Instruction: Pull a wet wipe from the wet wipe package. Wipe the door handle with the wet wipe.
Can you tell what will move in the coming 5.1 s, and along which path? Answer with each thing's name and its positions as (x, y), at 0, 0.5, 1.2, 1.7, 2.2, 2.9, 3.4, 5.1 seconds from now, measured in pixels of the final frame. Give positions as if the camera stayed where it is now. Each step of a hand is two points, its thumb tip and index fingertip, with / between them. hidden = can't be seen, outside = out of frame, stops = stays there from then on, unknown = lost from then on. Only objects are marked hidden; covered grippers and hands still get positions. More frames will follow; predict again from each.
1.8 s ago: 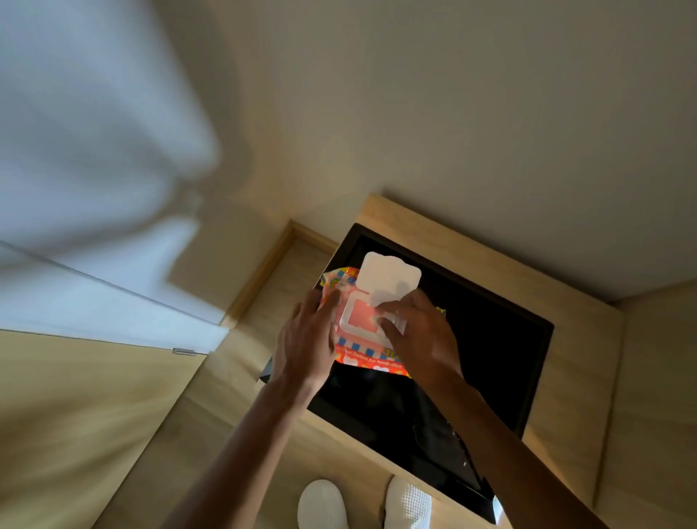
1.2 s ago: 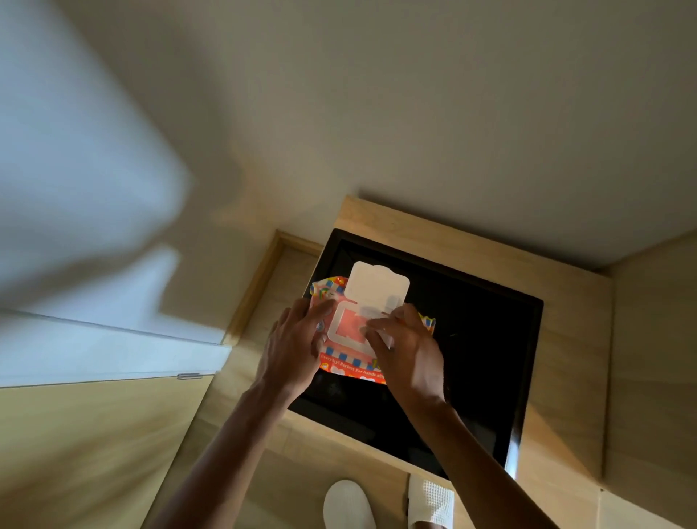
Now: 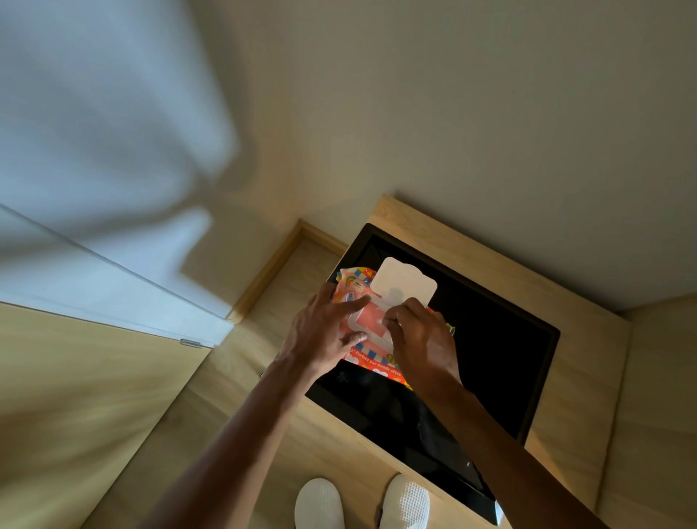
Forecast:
white wet wipe: hidden (385, 321) (421, 285) (457, 264) hidden hidden hidden hidden
left hand: (366, 337)/(364, 294) (367, 339)/(365, 294) (373, 337)/(360, 294) (397, 331)/(386, 273) unknown
right hand: (383, 343)/(390, 324) (389, 302)/(386, 307) (465, 242)/(453, 248) (564, 147)/(549, 165) unknown

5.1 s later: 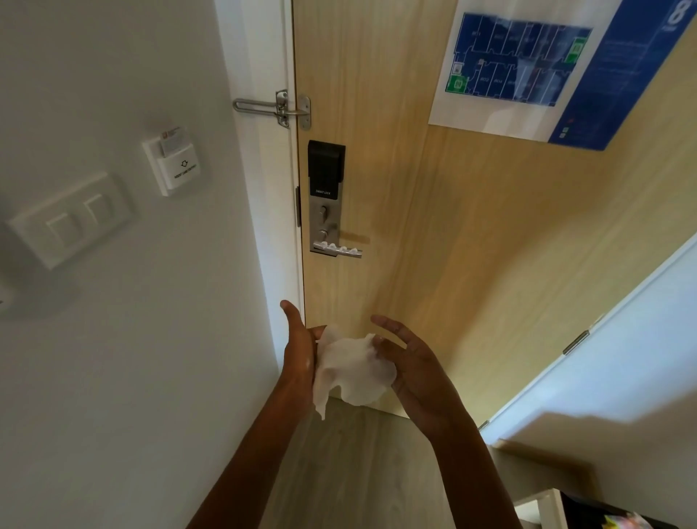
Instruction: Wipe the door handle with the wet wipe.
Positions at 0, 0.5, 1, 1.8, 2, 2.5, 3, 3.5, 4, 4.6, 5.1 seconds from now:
white wet wipe: (351, 366) (364, 350) (355, 342) (337, 308) (328, 282) (332, 256) (331, 244) (323, 243) (357, 256) (353, 263) (359, 234)
left hand: (219, 343)/(183, 384) (347, 326)/(339, 311) (344, 332)/(322, 291) (308, 285)/(305, 291) (303, 269)/(304, 263) (317, 236)/(313, 236) (312, 232)/(311, 233) (304, 234)/(306, 233) (312, 231)/(314, 231) (317, 237)/(318, 233) (317, 238)/(319, 234)
right hand: (376, 336)/(370, 318) (406, 330)/(396, 312) (388, 330)/(381, 316) (366, 287)/(362, 293) (355, 266)/(350, 267) (357, 244)/(355, 244) (347, 237)/(355, 226) (315, 244)/(326, 236) (322, 254)/(327, 248) (354, 264)/(352, 254) (361, 222)/(355, 228)

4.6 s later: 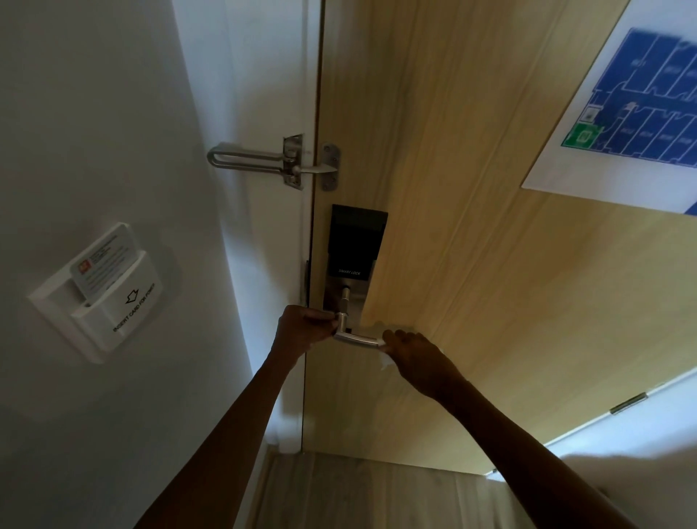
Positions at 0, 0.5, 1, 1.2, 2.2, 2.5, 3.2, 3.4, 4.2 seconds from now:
white wet wipe: (388, 356) (407, 331) (361, 339) (370, 338) (362, 337) (362, 340) (382, 352) (380, 353) (374, 357)
left hand: (336, 324)/(334, 316) (334, 323)/(335, 317) (331, 325)/(334, 319) (328, 326)/(332, 322) (334, 322)/(337, 319) (335, 323)/(336, 319) (332, 324)/(334, 322) (334, 324)/(335, 321) (310, 295)/(310, 292)
right hand: (390, 357)/(386, 343) (409, 314)/(397, 319) (366, 335)/(374, 323) (385, 316)/(382, 328) (373, 332)/(375, 319) (372, 339)/(371, 332) (379, 347)/(383, 348) (350, 347)/(352, 343) (370, 347)/(374, 345)

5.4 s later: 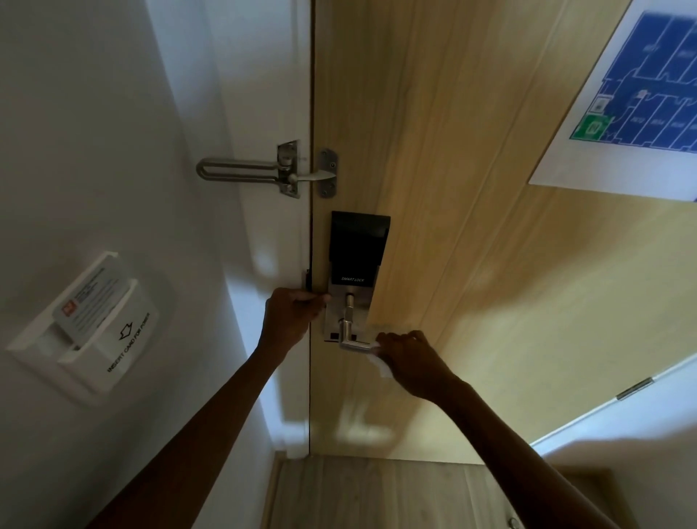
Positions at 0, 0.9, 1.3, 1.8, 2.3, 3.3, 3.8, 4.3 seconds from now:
white wet wipe: (382, 365) (400, 340) (373, 351) (345, 353) (400, 362) (395, 349) (395, 350) (378, 348)
right hand: (377, 356)/(376, 353) (412, 347)/(398, 341) (378, 363)/(369, 351) (357, 365)/(351, 348) (406, 365)/(396, 353) (398, 365)/(395, 340) (400, 360)/(396, 339) (387, 368)/(379, 349)

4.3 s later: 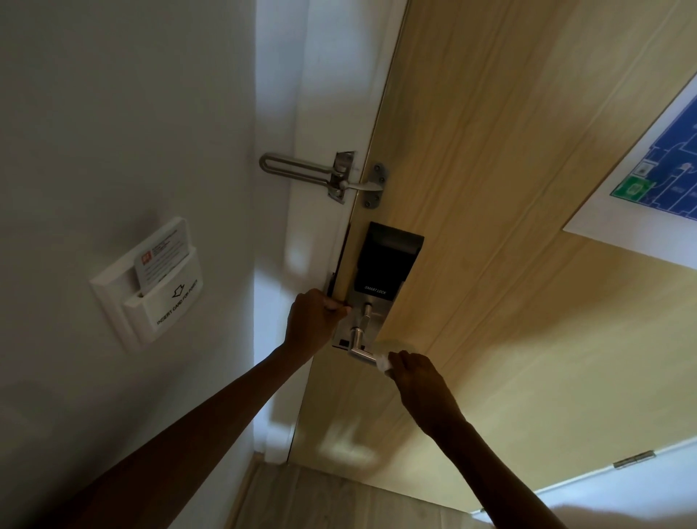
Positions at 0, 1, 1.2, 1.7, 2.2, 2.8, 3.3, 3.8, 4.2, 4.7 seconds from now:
white wet wipe: (384, 362) (405, 366) (422, 365) (420, 373) (363, 337) (353, 348) (387, 364) (347, 349) (348, 344) (351, 343)
left hand: (348, 306)/(343, 305) (346, 307)/(341, 308) (346, 307)/(341, 310) (345, 307)/(340, 315) (342, 308)/(343, 309) (343, 309)/(342, 311) (343, 307)/(341, 310) (341, 285)/(346, 281) stops
right hand: (389, 384)/(385, 363) (410, 378)/(408, 370) (427, 362)/(422, 361) (421, 369)/(410, 387) (362, 339)/(362, 332) (362, 347)/(356, 342) (402, 380)/(399, 363) (346, 357)/(341, 345) (347, 358)/(337, 342) (370, 362)/(338, 346)

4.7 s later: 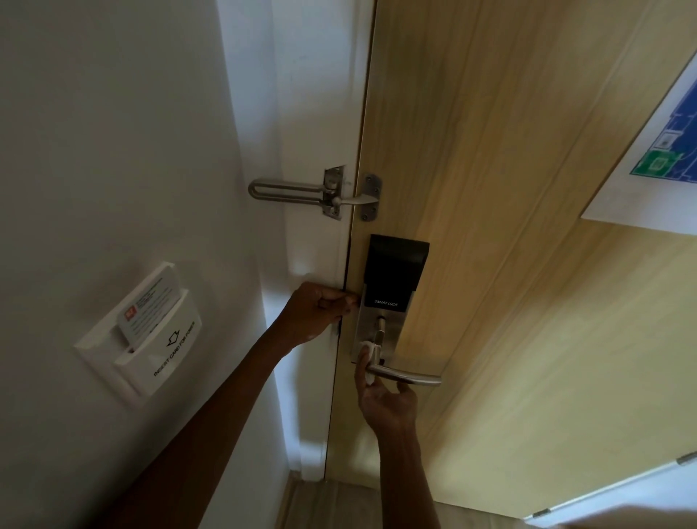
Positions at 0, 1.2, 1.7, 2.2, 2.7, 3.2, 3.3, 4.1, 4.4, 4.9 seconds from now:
white wet wipe: (369, 359) (433, 374) hidden hidden hidden (385, 371) (386, 370) (437, 395) (479, 419) outside
left hand: (350, 303)/(357, 296) (351, 304)/(356, 299) (356, 323)/(358, 324) (355, 325)/(358, 324) (356, 328)/(359, 326) (356, 327)/(361, 327) (356, 327)/(361, 326) (351, 338)/(354, 328) (360, 392)/(363, 389) outside/(520, 516)
right hand: (391, 377)/(357, 363) (442, 372)/(430, 361) (361, 378)/(373, 357) (387, 380)/(385, 354) (424, 384)/(409, 367) (379, 373)/(380, 356) (375, 370)/(376, 356) (439, 393)/(442, 389) (485, 406)/(486, 414) outside

